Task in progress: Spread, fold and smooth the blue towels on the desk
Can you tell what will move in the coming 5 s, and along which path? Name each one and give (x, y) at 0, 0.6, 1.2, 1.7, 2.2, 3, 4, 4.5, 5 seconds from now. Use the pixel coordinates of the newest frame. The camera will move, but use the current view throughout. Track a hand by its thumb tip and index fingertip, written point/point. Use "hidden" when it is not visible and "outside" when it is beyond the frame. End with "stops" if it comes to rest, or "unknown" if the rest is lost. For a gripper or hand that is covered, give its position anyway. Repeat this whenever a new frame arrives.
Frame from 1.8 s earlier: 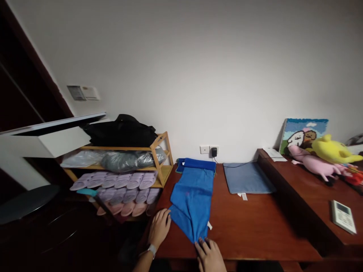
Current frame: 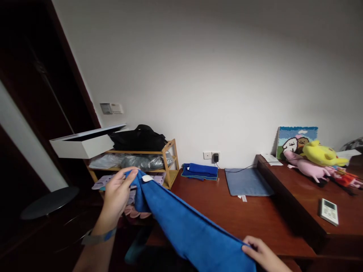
blue microfiber towel: (190, 233) (205, 231) (218, 193) (216, 218) (215, 219) (215, 223) (219, 225) (217, 223) (220, 224)
left hand: (138, 170)/(137, 169) (154, 181)/(152, 179) (156, 184)/(155, 184) (165, 231)/(164, 234) (167, 217)/(169, 216) (179, 203)/(179, 196) stops
right hand: (243, 247)/(247, 255) (294, 255)/(298, 262) (289, 203)/(286, 200) (279, 247)/(277, 243) (265, 216)/(262, 213) (255, 208)/(256, 201) (216, 205)/(218, 197) (260, 205)/(261, 200) (210, 203)/(211, 195)

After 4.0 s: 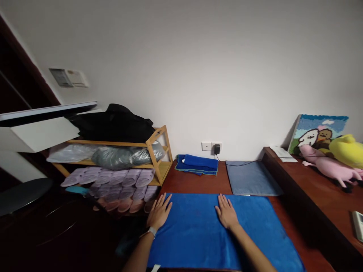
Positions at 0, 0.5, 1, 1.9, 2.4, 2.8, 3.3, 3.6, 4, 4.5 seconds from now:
left hand: (171, 203)/(171, 194) (170, 202)/(170, 193) (169, 202)/(170, 194) (169, 202)/(171, 193) (170, 202)/(171, 194) (169, 204)/(169, 195) (172, 229)/(173, 214) stops
right hand: (215, 206)/(218, 196) (266, 206)/(266, 198) (209, 206)/(210, 194) (241, 203)/(244, 194) (244, 212)/(248, 202) (263, 216)/(266, 206) (207, 231)/(211, 216) (261, 234)/(264, 221) (261, 229)/(265, 217) (227, 216)/(229, 204)

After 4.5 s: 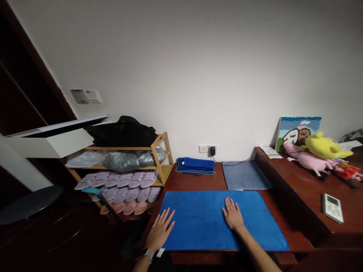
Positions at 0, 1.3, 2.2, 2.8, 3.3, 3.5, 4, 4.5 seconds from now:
left hand: (173, 222)/(174, 210) (178, 199)/(176, 192) (177, 200)/(176, 192) (168, 202)/(168, 195) (161, 222)/(160, 212) (165, 214)/(164, 204) (176, 200)/(174, 192) (176, 200)/(174, 192)
right hand: (223, 208)/(225, 199) (253, 199)/(256, 193) (225, 200)/(228, 192) (254, 199)/(257, 192) (243, 204)/(246, 196) (243, 204)/(247, 196) (242, 204)/(246, 196) (210, 200)/(212, 191)

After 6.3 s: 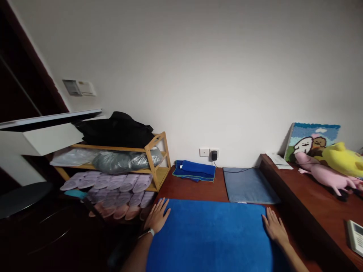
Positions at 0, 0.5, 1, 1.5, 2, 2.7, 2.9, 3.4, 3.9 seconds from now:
left hand: (169, 208)/(169, 199) (170, 208)/(169, 198) (169, 208)/(169, 198) (169, 207)/(169, 198) (169, 207)/(169, 198) (169, 207)/(169, 197) (169, 207)/(169, 197) (169, 209)/(170, 202) (165, 243)/(168, 227)
right hand: (262, 217)/(264, 209) (217, 207)/(220, 196) (230, 213)/(232, 203) (248, 212)/(252, 203) (231, 221)/(235, 209) (209, 237)/(211, 219) (223, 236)/(227, 221) (274, 241)/(278, 230) (222, 255)/(223, 234)

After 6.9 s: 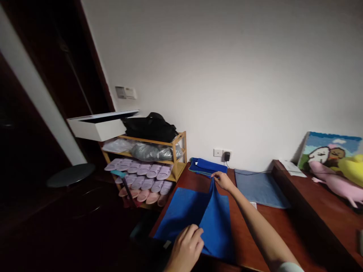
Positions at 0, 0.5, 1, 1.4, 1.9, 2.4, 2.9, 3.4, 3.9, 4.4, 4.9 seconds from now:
blue microfiber towel: (200, 219) (189, 224) (186, 224) (188, 222) (194, 224) (200, 216) (222, 228) (229, 234) (234, 241) (229, 238) (228, 245)
left hand: (195, 235)/(204, 233) (157, 241)/(160, 234) (154, 245)/(156, 244) (156, 239)/(158, 242) (156, 230)/(154, 234) (162, 199)/(163, 200) (182, 188)/(180, 188) (185, 193)/(188, 191) (189, 201)/(195, 198) (187, 200)/(190, 202) (193, 208)/(190, 205)
right hand: (215, 177)/(211, 177) (184, 187)/(180, 188) (180, 193)/(177, 194) (181, 188)/(178, 189) (192, 190)/(190, 192) (237, 185)/(234, 181) (265, 196)/(259, 190) (276, 205)/(267, 194) (276, 209)/(271, 206) (278, 208)/(272, 204) (285, 214)/(280, 212)

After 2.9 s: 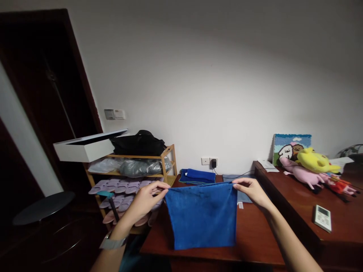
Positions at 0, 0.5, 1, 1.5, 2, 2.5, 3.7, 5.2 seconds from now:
blue microfiber towel: (202, 216) (208, 219) (212, 224) (208, 222) (206, 225) (220, 229) (222, 233) (205, 233)
left hand: (169, 189)/(168, 190) (172, 193)/(174, 192) (175, 200)/(181, 197) (174, 198)/(177, 200) (178, 203)/(176, 200) (188, 213)/(193, 208) (190, 201)/(196, 206) (184, 204)/(189, 206)
right hand: (234, 185)/(232, 183) (241, 190)/(237, 185) (241, 193)/(240, 193) (243, 193)/(242, 192) (246, 195)/(246, 196) (254, 194)/(254, 194) (264, 209)/(255, 207) (221, 197)/(217, 199)

